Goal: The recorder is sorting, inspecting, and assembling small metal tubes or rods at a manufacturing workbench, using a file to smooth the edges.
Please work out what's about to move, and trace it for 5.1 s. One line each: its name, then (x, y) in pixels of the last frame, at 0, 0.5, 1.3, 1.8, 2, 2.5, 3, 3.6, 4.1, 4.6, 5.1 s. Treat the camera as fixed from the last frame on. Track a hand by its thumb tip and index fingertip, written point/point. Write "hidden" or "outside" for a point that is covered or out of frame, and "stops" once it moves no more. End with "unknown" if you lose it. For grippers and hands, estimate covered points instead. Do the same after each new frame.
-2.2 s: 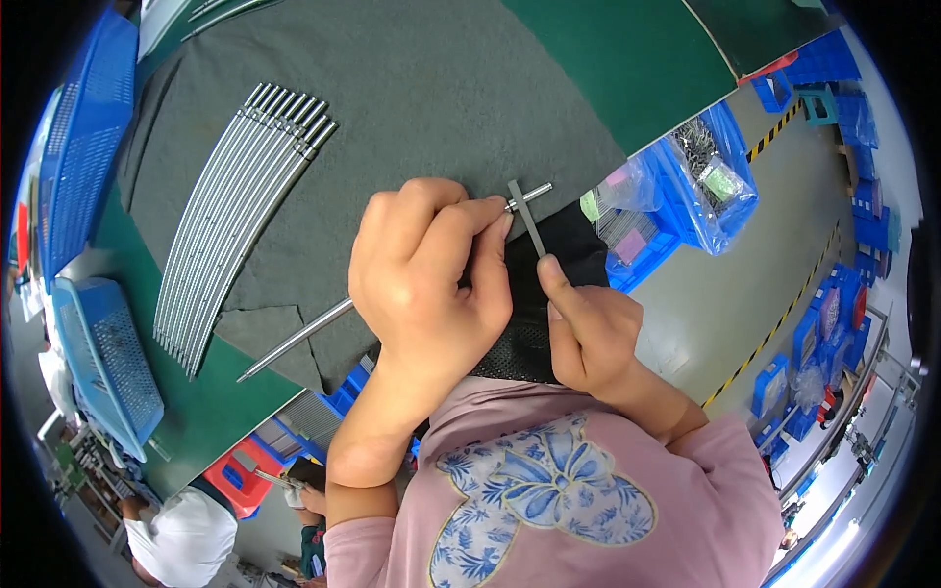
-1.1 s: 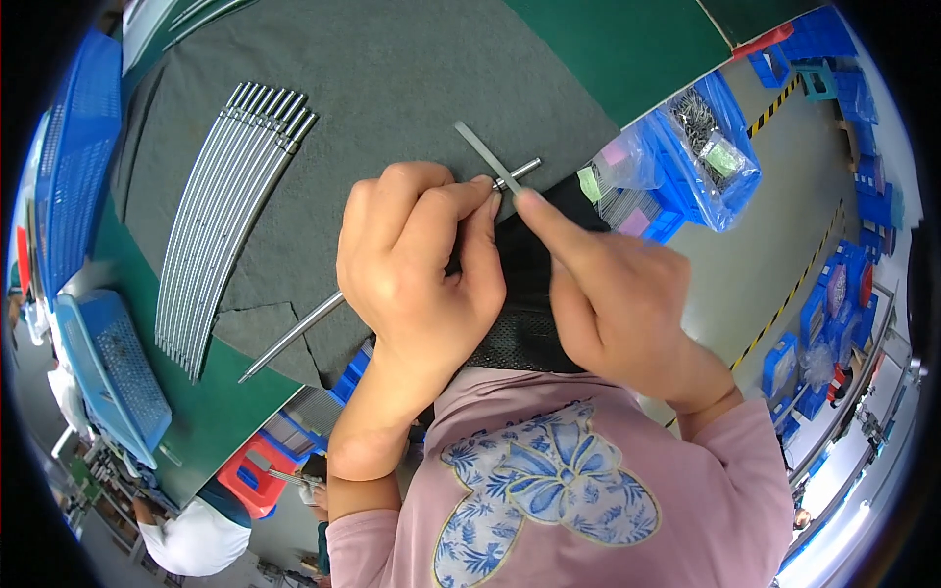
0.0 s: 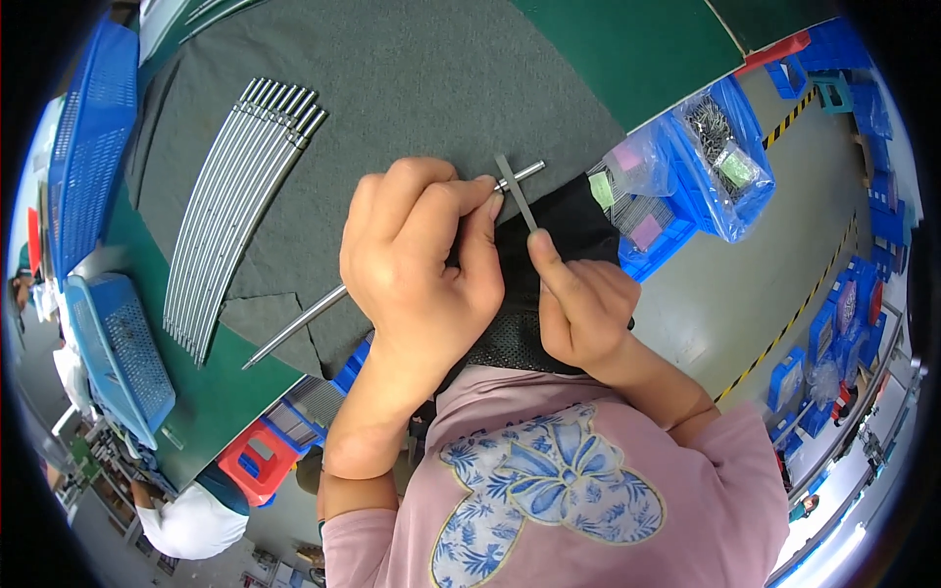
steel rod with collar and pointed tip: (337, 294) (332, 296) (327, 297) (331, 289) (329, 290) (320, 282) (326, 284) (331, 284) stops
flat gray hand file: (520, 201) (492, 157) (561, 103) (522, 108) (629, 82) (562, 139) (514, 183) (496, 139) (527, 196) (509, 163) (526, 192)
left hand: (477, 197)/(479, 190) (473, 196)/(475, 193) (471, 197)/(471, 186) (477, 191)/(479, 184) (477, 192)/(474, 186) (463, 191)/(467, 170) (471, 199)/(478, 183) (474, 207)/(483, 185) stops
right hand: (546, 279)/(535, 230) (545, 251)/(520, 197) (498, 171)/(535, 181) (503, 154)/(546, 175) (581, 145)/(620, 136) (584, 216)/(580, 164) (554, 269)/(541, 210) (547, 257)/(523, 183) (562, 273)/(540, 213) (558, 265)/(535, 193) (557, 271)/(538, 210)

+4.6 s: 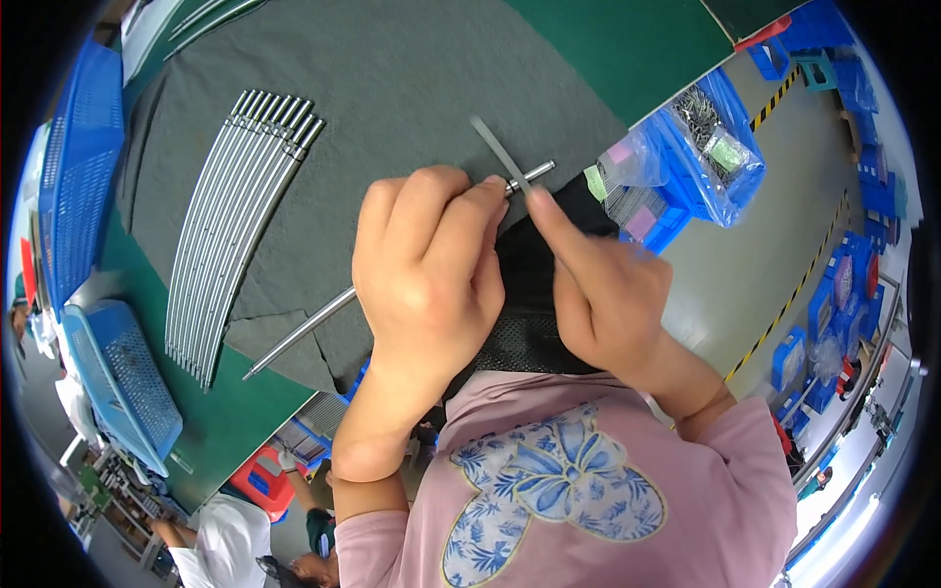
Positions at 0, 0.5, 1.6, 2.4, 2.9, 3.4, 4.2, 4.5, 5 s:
flat gray hand file: (510, 165) (527, 192) (503, 159) (512, 173) (504, 163) (500, 162) (516, 177) (492, 150) (624, 132)
right hand: (562, 261)/(539, 193) (562, 267)/(541, 209) (547, 251)/(525, 188) (575, 267)/(541, 211) (562, 249)/(532, 188) (584, 261)/(538, 193) (545, 258)/(525, 202) (530, 233)/(508, 177) (605, 197)/(628, 149)

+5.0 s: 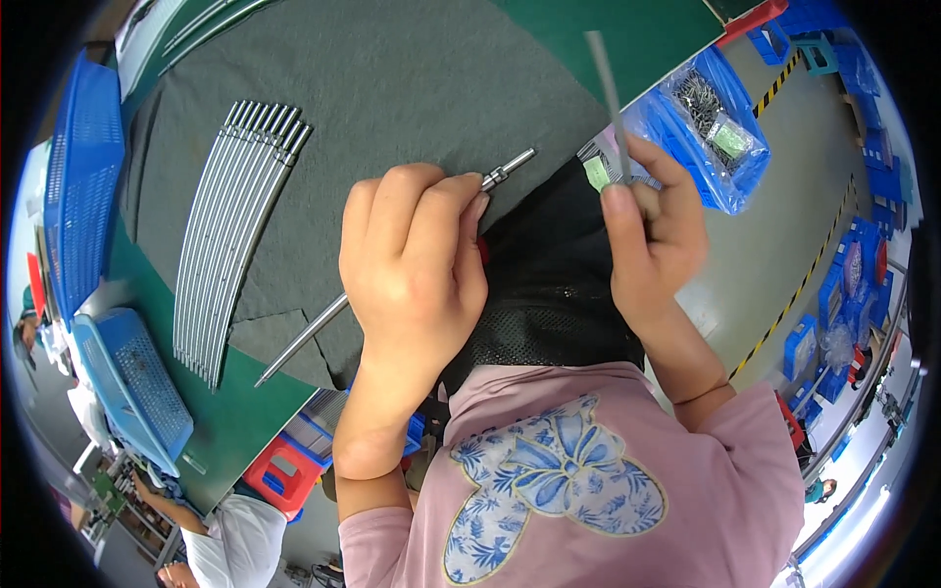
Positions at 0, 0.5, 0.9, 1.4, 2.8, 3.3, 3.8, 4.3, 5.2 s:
steel rod with collar and pointed tip: (338, 304) (337, 305) (333, 306) (333, 315) (332, 355) (370, 297) (336, 313) stops
flat gray hand file: (616, 121) (518, 113) (644, 96) (637, 93) (513, 139) (558, 91) (600, 103) (501, 188) (515, 191)
left hand: (464, 199)/(470, 185) (465, 199)/(467, 187) (464, 195)/(464, 188) (452, 203)/(453, 195) (187, 474)/(211, 465) (219, 419)/(190, 418) (467, 219)/(467, 202) (470, 216)/(470, 199) (475, 212)/(477, 202)
right hand: (600, 188)/(621, 138) (486, 168)/(523, 181) (575, 144)/(613, 134) (602, 161)/(631, 116) (529, 161)/(467, 223) (553, 130)/(521, 194) (588, 180)/(557, 205) (532, 240)/(522, 273) (546, 247)/(534, 209)

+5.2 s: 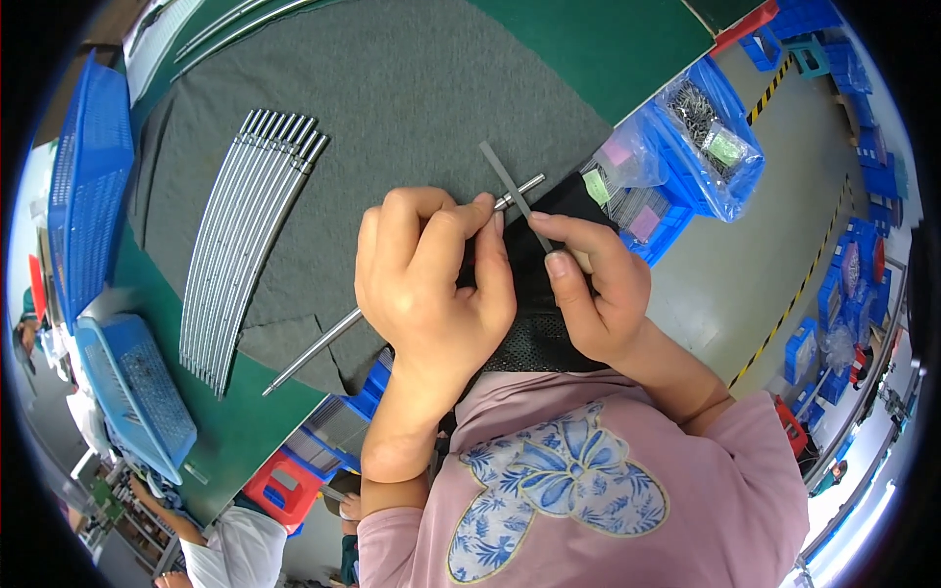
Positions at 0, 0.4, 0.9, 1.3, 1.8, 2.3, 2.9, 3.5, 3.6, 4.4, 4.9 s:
flat gray hand file: (519, 200) (488, 168) (531, 212) (497, 165) (524, 201) (508, 164) (488, 157) (505, 168) (528, 208) (500, 173) (630, 138)
right hand: (550, 253)/(538, 216) (545, 241)/(520, 196) (574, 268)/(546, 235) (544, 244)/(520, 198) (550, 254)/(528, 214) (540, 241)/(518, 196) (556, 246)/(521, 190) (551, 252)/(527, 210) (557, 259)/(533, 219) (540, 241)/(517, 204) (579, 168)/(572, 157)

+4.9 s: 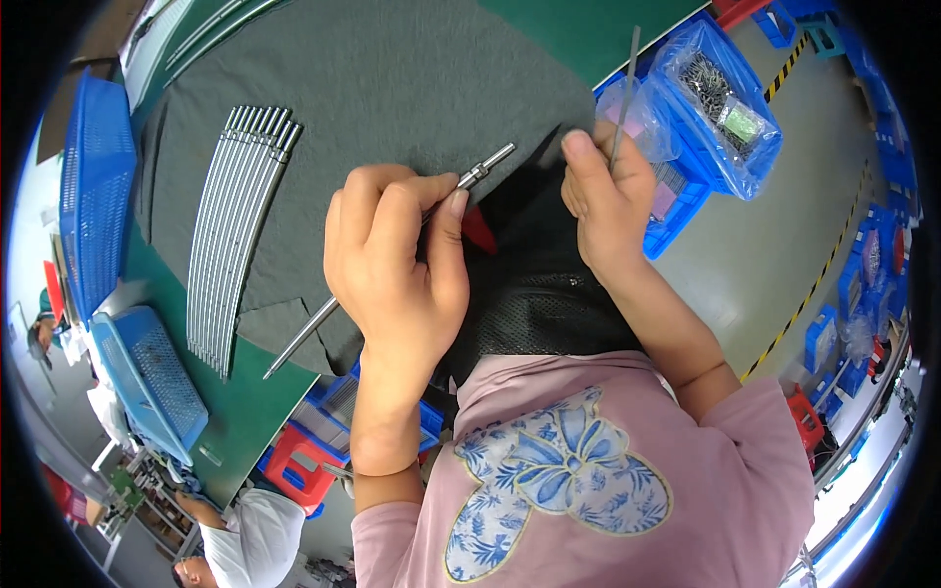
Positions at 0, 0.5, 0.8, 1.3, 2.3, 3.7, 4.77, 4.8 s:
flat gray hand file: (623, 106) (494, 101) (625, 72) (485, 166) (462, 136) (494, 87) (521, 106) (521, 105)
left hand: (451, 198)/(445, 193) (453, 198)/(445, 195) (453, 197)/(445, 197) (456, 200)/(449, 195) (462, 199)/(457, 198) (450, 199)/(444, 202) (437, 194)/(433, 173) (438, 196)/(434, 178)
right hand: (569, 139)/(564, 129) (481, 133)/(523, 158) (607, 130)/(619, 93) (544, 223)/(507, 174) (562, 234)/(504, 171) (482, 159)/(514, 164) (564, 174)/(550, 144) (565, 176)/(548, 145)

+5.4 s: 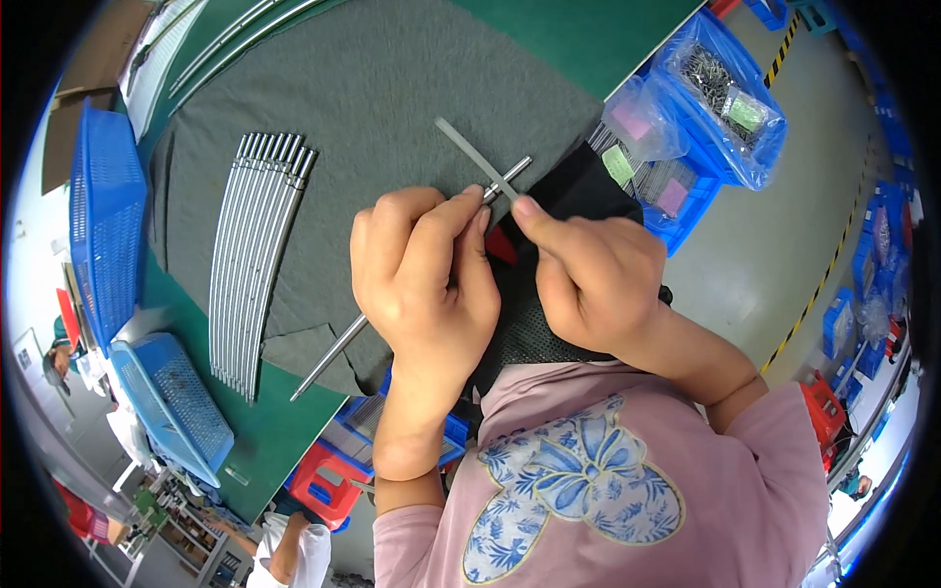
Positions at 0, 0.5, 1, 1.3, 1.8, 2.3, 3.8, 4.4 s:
flat gray hand file: (488, 169) (515, 188) (482, 147) (488, 155) (520, 192) (520, 188) (480, 163) (481, 162)
right hand: (549, 237)/(515, 195) (578, 256)/(540, 219) (551, 230)/(520, 197) (554, 242)/(528, 208) (592, 254)/(548, 221) (592, 261)/(552, 228) (574, 243)/(530, 205) (559, 243)/(522, 205)

